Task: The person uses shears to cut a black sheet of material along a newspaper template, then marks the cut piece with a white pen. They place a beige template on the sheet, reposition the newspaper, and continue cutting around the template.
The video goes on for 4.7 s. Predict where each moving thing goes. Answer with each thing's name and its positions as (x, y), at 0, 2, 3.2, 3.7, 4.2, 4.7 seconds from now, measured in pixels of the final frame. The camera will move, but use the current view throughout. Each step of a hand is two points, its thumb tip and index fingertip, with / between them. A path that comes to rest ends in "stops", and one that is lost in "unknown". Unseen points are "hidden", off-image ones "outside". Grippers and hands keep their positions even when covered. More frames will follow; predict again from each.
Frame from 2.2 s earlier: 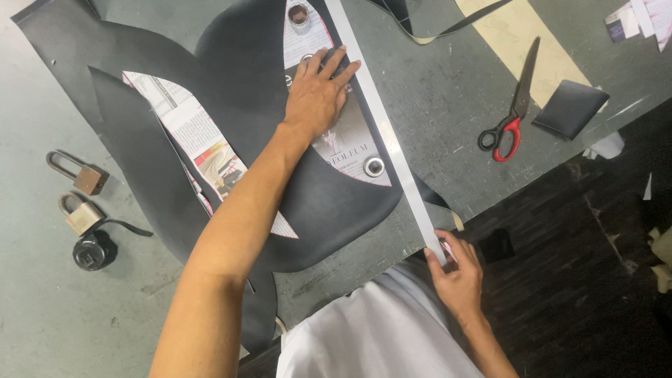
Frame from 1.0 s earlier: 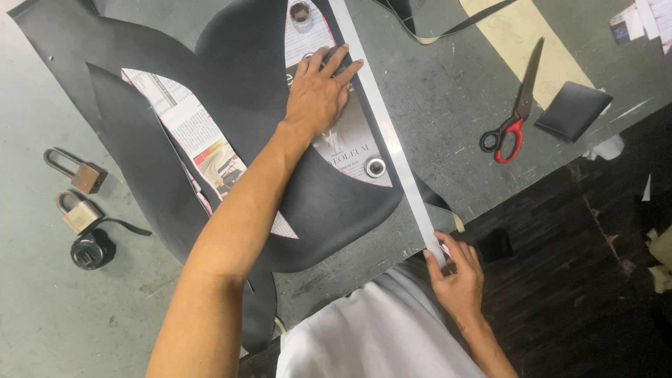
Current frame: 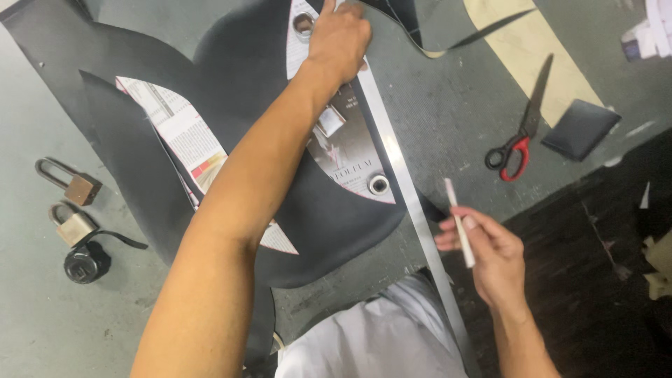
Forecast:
red and black handled shears: (527, 127) (527, 127) (509, 149) (515, 184) (429, 305) (422, 289)
long metal ruler: (390, 142) (373, 136) (410, 147) stops
white marking pen: (459, 223) (455, 298) (446, 120) stops
left hand: (360, 65)/(356, 45) (351, 13)/outside (359, 222)/(346, 201) (354, 224)/(344, 199) (356, 229)/(344, 197) (355, 230)/(342, 200)
right hand: (465, 222)/(452, 208) (424, 307)/(442, 287) (470, 183)/(473, 161) (497, 230)/(509, 195) (415, 353)/(416, 328) (395, 335)/(401, 314)

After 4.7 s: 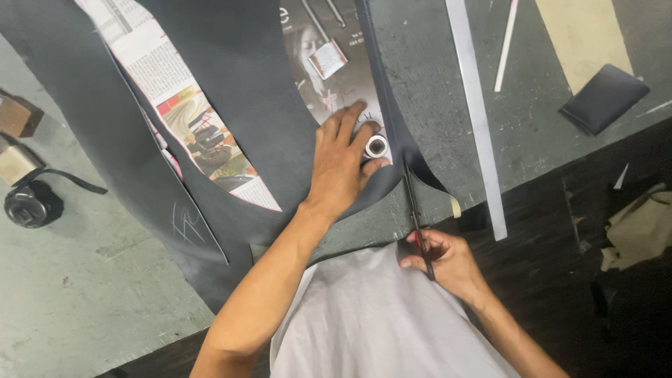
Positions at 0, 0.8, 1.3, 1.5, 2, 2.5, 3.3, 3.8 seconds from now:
red and black handled shears: (416, 217) (416, 217) (416, 214) (412, 206) (407, 185) (404, 170) (396, 142) (395, 134)
right hand: (402, 264)/(408, 245) (404, 264)/(408, 246) (404, 261)/(410, 246) (399, 250)/(408, 235) (396, 235)/(405, 220) (391, 217)/(400, 203) (386, 193)/(397, 185) (385, 182)/(394, 173)

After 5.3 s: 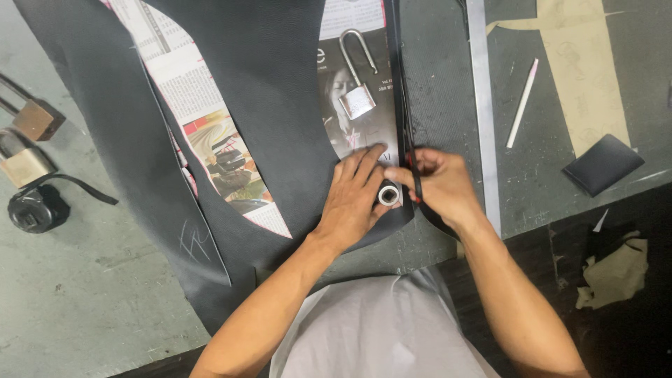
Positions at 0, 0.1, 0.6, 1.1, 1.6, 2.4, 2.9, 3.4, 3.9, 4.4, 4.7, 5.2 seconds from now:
red and black handled shears: (410, 136) (410, 131) (410, 119) (410, 101) (410, 88) (414, 53) (418, 40) (421, 24) (425, 9) outside outside outside
right hand: (389, 172)/(398, 170) (389, 169)/(398, 164) (387, 155)/(397, 153) (386, 139)/(396, 137) (388, 126)/(396, 123) (394, 97)/(400, 93) (403, 86)/(410, 82) (412, 75)/(418, 69) (416, 63)/(422, 55) (421, 49)/(429, 35) (423, 43)/(430, 28) (419, 30)/(428, 17)

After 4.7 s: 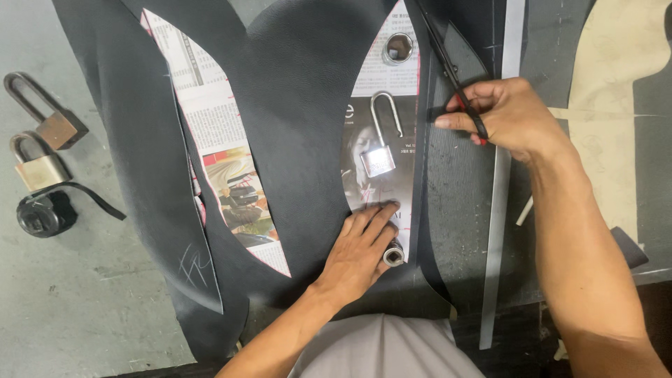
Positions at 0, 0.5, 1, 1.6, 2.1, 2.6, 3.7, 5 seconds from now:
red and black handled shears: (453, 77) (452, 64) (443, 55) (505, 29) (537, 18) (465, 67) (436, 31) (467, 237)
large black sheet of material: (294, 152) (294, 152) (294, 152) (294, 152) (287, 146) (286, 123) (316, 341) (316, 341)
thin black offcut strip with beige backing: (427, 260) (427, 260) (427, 260) (438, 183) (442, 165) (437, 158) stops
left hand: (384, 263)/(394, 233) (384, 262)/(394, 232) (386, 262)/(393, 233) (413, 282)/(405, 227) (361, 19)/outside (368, 3)/outside (370, 7)/outside (360, 178)/(366, 159)
right hand: (442, 125)/(451, 110) (439, 113)/(450, 100) (435, 105)/(444, 94) (472, 69)/(491, 69) (499, 74)/(515, 68) (454, 119)/(459, 109) (424, 87)/(433, 81) (451, 278)/(459, 266)

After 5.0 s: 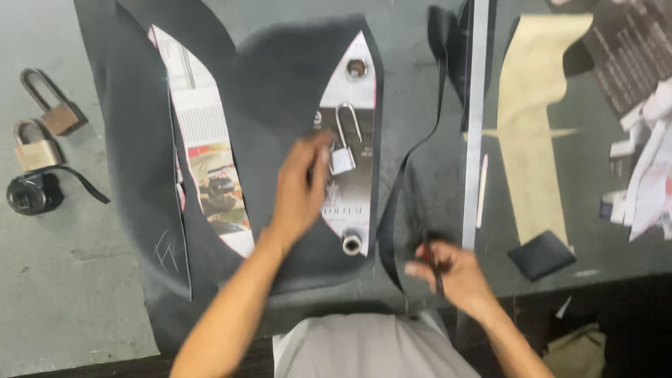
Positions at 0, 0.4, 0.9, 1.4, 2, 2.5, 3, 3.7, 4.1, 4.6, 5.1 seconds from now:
red and black handled shears: (423, 231) (439, 322) (429, 336) (440, 321) (436, 319) (438, 322) (436, 317) (431, 316) (430, 317) (423, 316) (413, 312)
thin black offcut strip with beige backing: (400, 178) (446, 210) (466, 217) stops
left hand: (323, 154)/(329, 138) (339, 287)/(342, 261) (355, 301)/(345, 278) (365, 315)/(351, 305) stops
right hand: (411, 269)/(418, 261) (424, 363)/(430, 351) outside/(435, 363) (460, 368)/(454, 343) (456, 368)/(451, 341) (462, 370)/(451, 343) (459, 366)/(456, 340) (455, 366)/(453, 340) (450, 367)/(452, 344) (440, 362)/(439, 339) (428, 361)/(432, 341)

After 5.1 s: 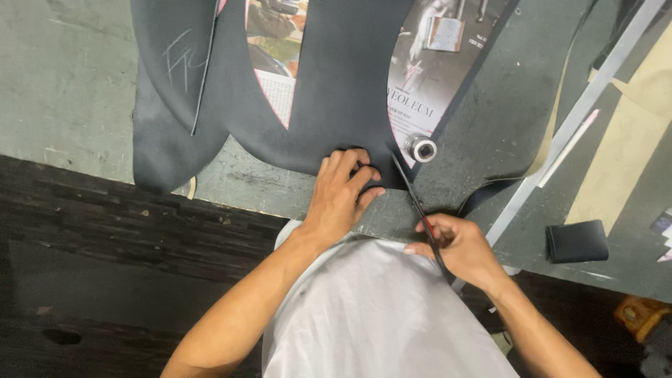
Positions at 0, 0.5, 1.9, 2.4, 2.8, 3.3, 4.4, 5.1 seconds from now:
red and black handled shears: (418, 206) (407, 194) (385, 169) (388, 149) (386, 133) (387, 109) (402, 66) (412, 30)
large black sheet of material: (343, 58) (343, 58) outside outside outside outside outside outside
left hand: (382, 195)/(376, 179) (379, 193)/(374, 181) (345, 160)/(346, 133) (343, 149)/(352, 139) (339, 147)/(350, 139) (337, 145)/(346, 144) (345, 148)/(352, 148) (343, 144)/(351, 145)
right hand: (411, 253)/(421, 239) (396, 241)/(406, 230) (361, 210)/(371, 197) (360, 190)/(371, 188) (358, 171)/(367, 165) (353, 142)/(362, 143) (361, 88)/(369, 95) (369, 47)/(373, 59)

